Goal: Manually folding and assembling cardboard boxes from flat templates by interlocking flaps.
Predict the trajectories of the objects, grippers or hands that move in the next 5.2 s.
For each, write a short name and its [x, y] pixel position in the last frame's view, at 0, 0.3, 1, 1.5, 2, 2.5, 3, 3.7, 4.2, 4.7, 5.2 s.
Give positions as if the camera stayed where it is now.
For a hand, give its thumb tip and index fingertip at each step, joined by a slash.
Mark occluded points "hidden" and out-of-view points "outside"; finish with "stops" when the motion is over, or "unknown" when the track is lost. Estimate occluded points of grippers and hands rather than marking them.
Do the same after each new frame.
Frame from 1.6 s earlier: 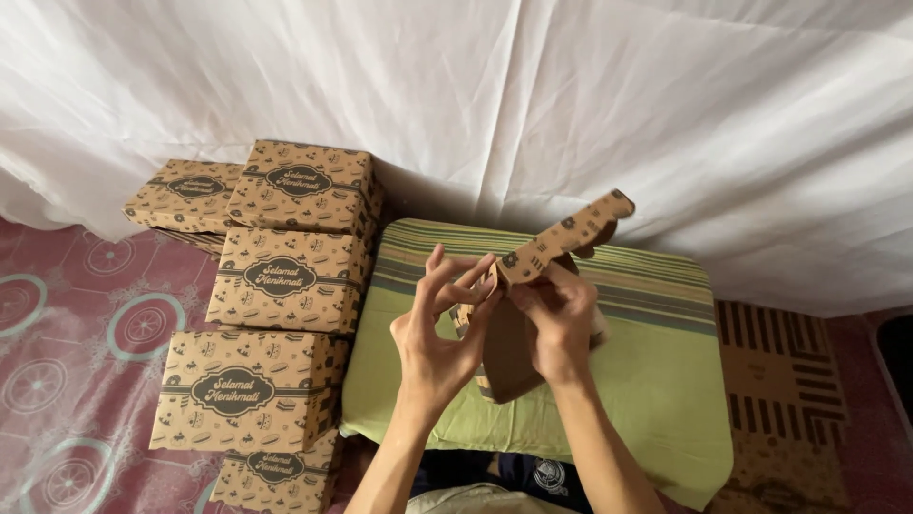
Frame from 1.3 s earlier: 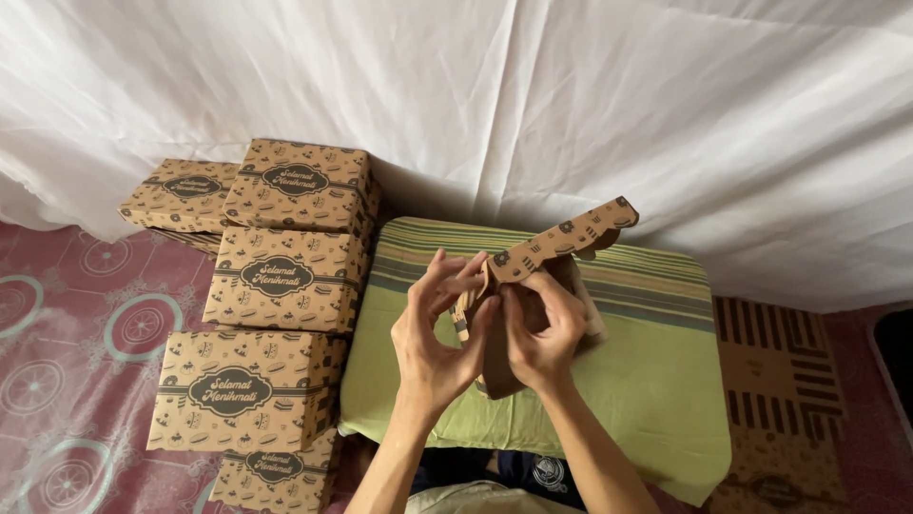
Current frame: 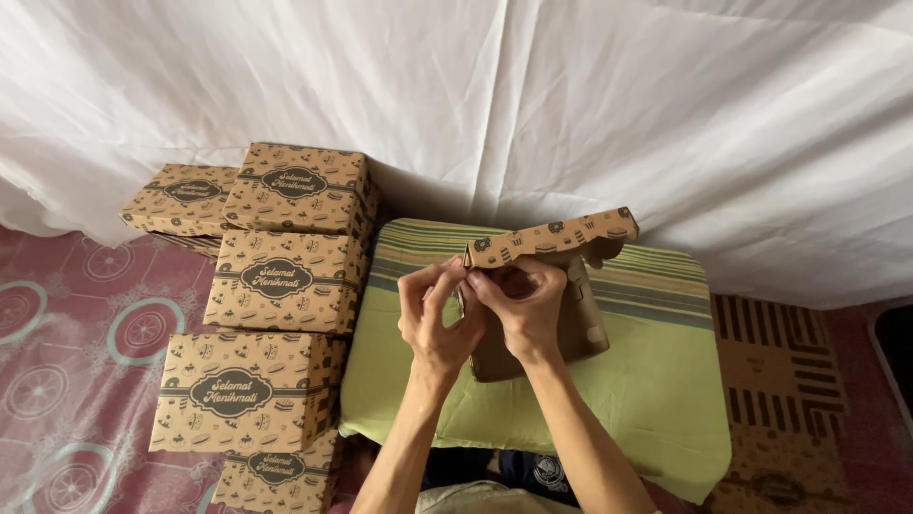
brown printed cardboard box: [542, 297] [549, 293] [553, 296] [560, 297] [538, 290] [531, 292] [534, 311] [525, 311] stops
left hand: [462, 272]/[460, 267] [473, 274]/[460, 262] [469, 271]/[478, 256] [491, 282]/[494, 271] [455, 245]/[462, 224] [453, 259]/[463, 205] [447, 312]/[474, 299] [455, 350]/[473, 312] [483, 336]/[474, 323] [522, 316]/[518, 264] [497, 292]/[470, 247]
right hand: [462, 273]/[481, 289] [483, 263]/[487, 263] [477, 276]/[472, 281] [517, 264]/[517, 290] [663, 275]/[678, 266] [588, 284]/[593, 259] [606, 330]/[584, 299] [578, 372]/[575, 334] [566, 353]/[574, 332] [516, 319]/[527, 264] [540, 306]/[562, 257]

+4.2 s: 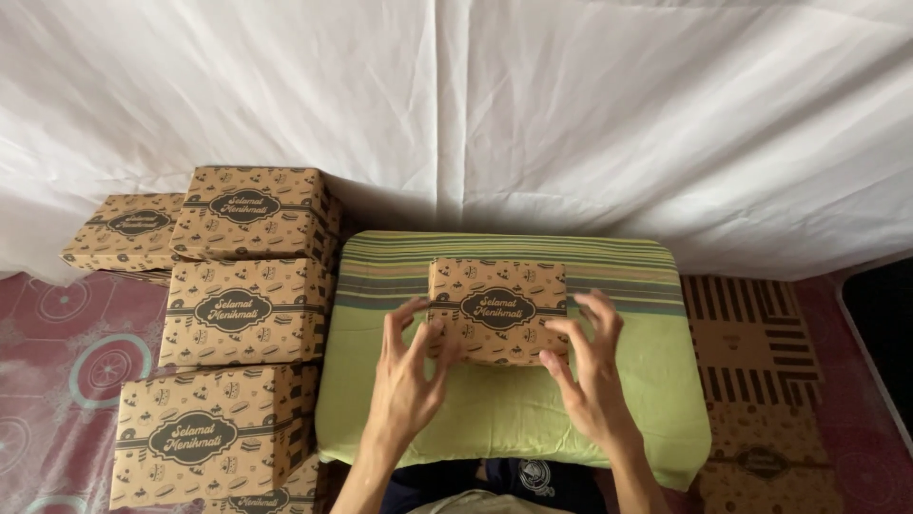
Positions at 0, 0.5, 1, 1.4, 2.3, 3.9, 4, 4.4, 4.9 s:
brown printed cardboard box: [496, 313] [494, 307] [494, 310] [482, 319] [224, 198] [225, 188] [180, 180] outside [107, 347]
left hand: [455, 343]/[445, 330] [491, 317]/[482, 265] [463, 297]/[432, 253] [429, 303]/[435, 284] [140, 170]/[165, 183] [148, 176]/[159, 183] [94, 172]/[124, 183] outside outside/[2, 364]
right hand: [539, 349]/[545, 327] [486, 321]/[492, 264] [507, 307]/[526, 254] [513, 336]/[532, 272] [471, 350]/[468, 332] [473, 349]/[467, 330] stops

